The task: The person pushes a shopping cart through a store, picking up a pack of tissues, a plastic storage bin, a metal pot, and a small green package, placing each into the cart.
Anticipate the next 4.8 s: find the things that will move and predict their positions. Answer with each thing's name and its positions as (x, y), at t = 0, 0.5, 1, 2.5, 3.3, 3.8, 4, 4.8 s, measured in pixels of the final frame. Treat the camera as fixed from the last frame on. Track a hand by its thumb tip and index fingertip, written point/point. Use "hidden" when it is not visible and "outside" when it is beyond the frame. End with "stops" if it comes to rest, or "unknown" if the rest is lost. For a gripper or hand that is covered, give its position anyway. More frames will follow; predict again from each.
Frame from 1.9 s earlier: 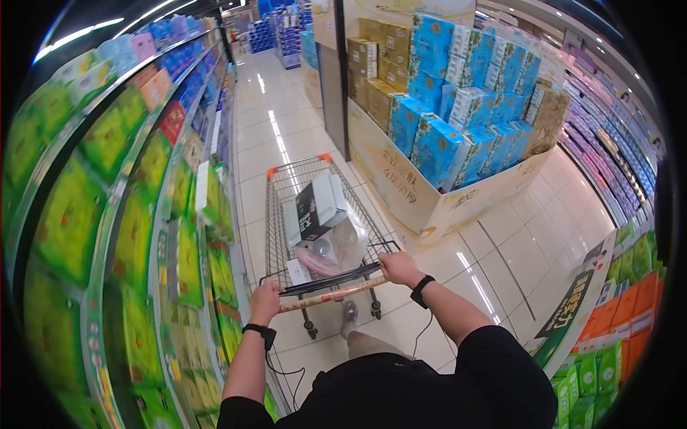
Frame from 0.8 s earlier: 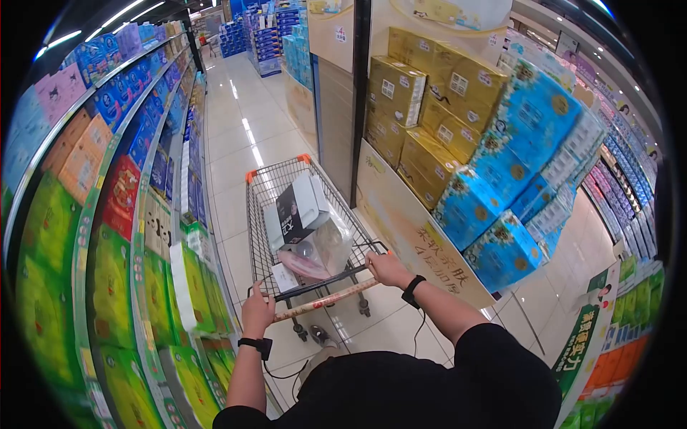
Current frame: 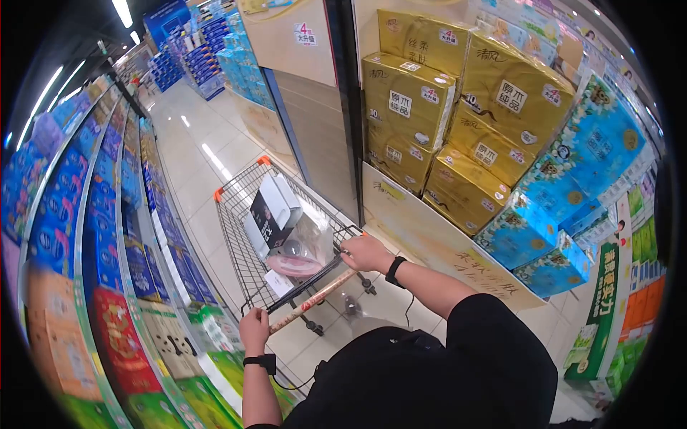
wire shopping cart with orange corners: (283, 238) (250, 196) (238, 173) (240, 179) (238, 187) (239, 189) (242, 190) (238, 196)
gold pack of tissues: (406, 102) (406, 102) (389, 94) (308, 119) (232, 99) (234, 105) (232, 106) (202, 131)
left hand: (264, 311)/(262, 313) (221, 251)/(221, 254) (215, 217)/(215, 224) (220, 223)/(220, 233) (217, 242)/(215, 252) (211, 243)/(210, 253) (212, 243)/(210, 253) (231, 260)/(223, 254)
right hand: (344, 256)/(347, 252) (397, 90)/(407, 72) (405, 93)/(423, 72) (369, 141)/(365, 93) (276, 122)/(281, 78) (280, 133)/(290, 87) (278, 134)/(294, 89) (244, 140)/(254, 99)

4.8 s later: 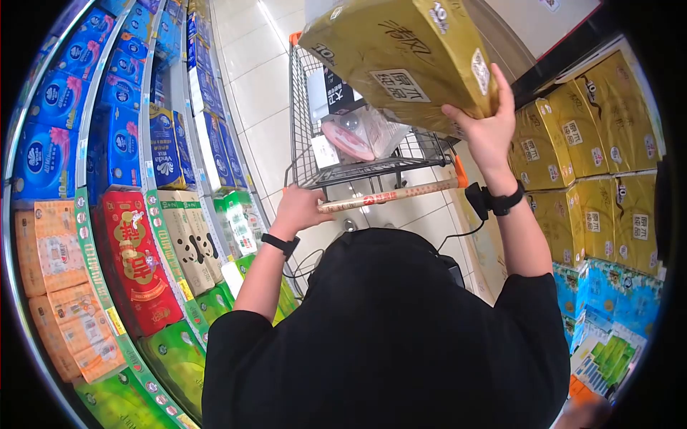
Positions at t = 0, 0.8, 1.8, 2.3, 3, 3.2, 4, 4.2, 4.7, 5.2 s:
wire shopping cart with orange corners: (363, 134) (346, 115) (343, 62) (332, 29) outside outside outside outside outside outside
gold pack of tissues: (403, 64) (348, 57) outside stops
left hand: (333, 216)/(321, 203) (332, 213)/(313, 204) (321, 164)/(306, 155) (314, 110)/(295, 110) (277, 28)/(266, 32) (269, 13)/(257, 18) outside outside outside outside
right hand: (447, 106)/(490, 65) (364, 56)/(374, 55) (392, 77)/(393, 74) (395, 87)/(408, 89) (344, 11)/(354, 14) outside outside outside outside outside

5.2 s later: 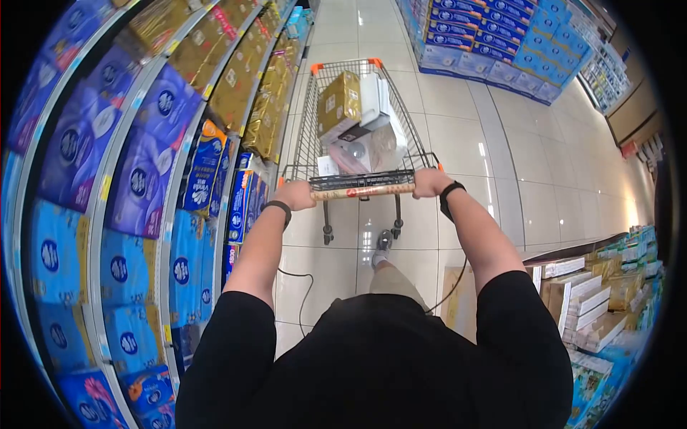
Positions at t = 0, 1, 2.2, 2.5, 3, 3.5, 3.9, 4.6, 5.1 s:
wire shopping cart with orange corners: (354, 134) (356, 53) (351, 3) outside outside outside outside outside outside
left hand: (312, 205)/(306, 200) (313, 96)/(310, 97) (323, 27)/(320, 28) (325, 24)/(320, 26) (325, 8)/(322, 11) outside outside outside outside
right hand: (418, 197)/(422, 191) (399, 87)/(400, 88) (381, 23)/(383, 25) (380, 16)/(380, 19) (373, 5)/(374, 7) outside outside outside outside

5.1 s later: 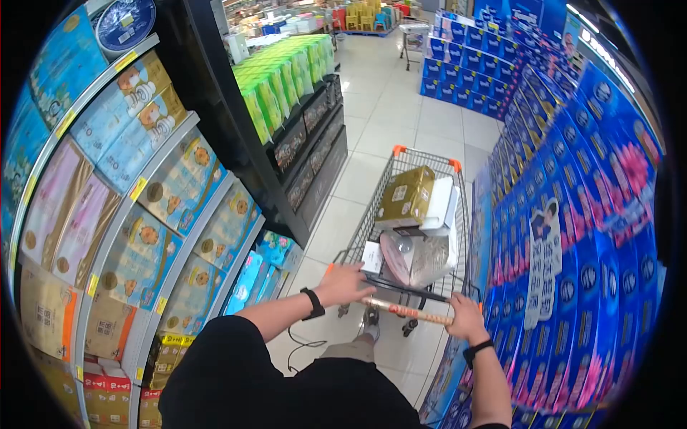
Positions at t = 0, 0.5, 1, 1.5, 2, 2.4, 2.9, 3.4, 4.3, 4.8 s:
wire shopping cart with orange corners: (413, 236) (430, 164) (438, 118) (427, 88) (413, 70) (403, 60) (396, 48) (388, 44) (376, 38) (369, 32)
left hand: (371, 292)/(362, 282) (408, 212)/(394, 211) (413, 146)/(405, 145) (408, 111)/(401, 112) (401, 87)/(393, 90) (396, 74)/(389, 77) (386, 60)/(381, 63) (377, 56)/(373, 58) (369, 46)/(366, 49) (364, 39)/(360, 39)
right hand: (450, 324)/(449, 302) (474, 247)/(470, 229) (473, 173)/(467, 160) (462, 126)/(455, 118) (448, 98)/(441, 92) (438, 82)/(432, 78) (424, 65)/(419, 62) (413, 58)/(408, 56) (400, 48)/(396, 46) (389, 42)/(386, 41)

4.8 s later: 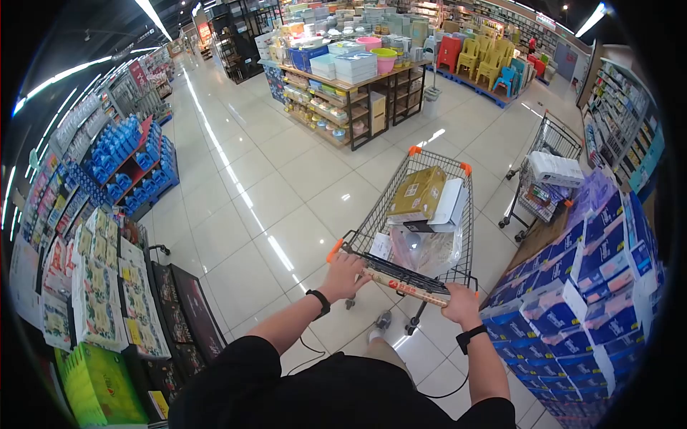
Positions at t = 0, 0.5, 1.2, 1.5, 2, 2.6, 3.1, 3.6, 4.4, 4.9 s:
wire shopping cart with orange corners: (421, 227) (426, 174) (432, 127) (438, 118) (441, 95) (441, 85) stops
plastic storage bin with blue lid: (355, 63) (355, 63) (355, 63) (355, 63) (355, 63) (355, 63) (355, 59) (352, 57) (335, 45) (340, 41)
left hand: (370, 278)/(363, 265) (357, 212)/(349, 199) (330, 207)/(330, 213) (345, 156)/(341, 158) (345, 139)/(339, 142) (353, 92)/(348, 95) (348, 67)/(346, 72) (343, 66)/(342, 69) (332, 60)/(345, 62) (338, 57)/(351, 57)
right hand: (446, 305)/(446, 286) (438, 229)/(441, 219) (440, 164)/(444, 160) (443, 151)/(447, 151) (409, 104)/(414, 105) (414, 91)/(421, 95) (419, 92)/(426, 96) stops

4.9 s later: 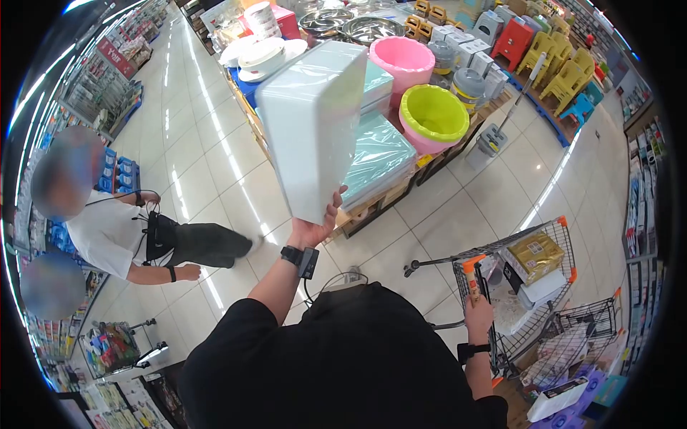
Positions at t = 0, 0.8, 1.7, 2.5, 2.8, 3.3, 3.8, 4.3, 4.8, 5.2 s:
plastic storage bin with blue lid: (313, 127) (363, 125) (264, 138) (289, 116) (288, 116) (292, 115) (293, 122) (265, 140) (325, 161) (369, 164)
left hand: (306, 187)/(343, 187) (308, 183)/(335, 179) (266, 175)/(272, 172) (284, 149)/(269, 158) (283, 145)/(265, 149) (288, 145)/(275, 154) (284, 154)/(285, 157) (234, 187)/(243, 187) (265, 182)/(275, 174) (311, 155)/(316, 157)

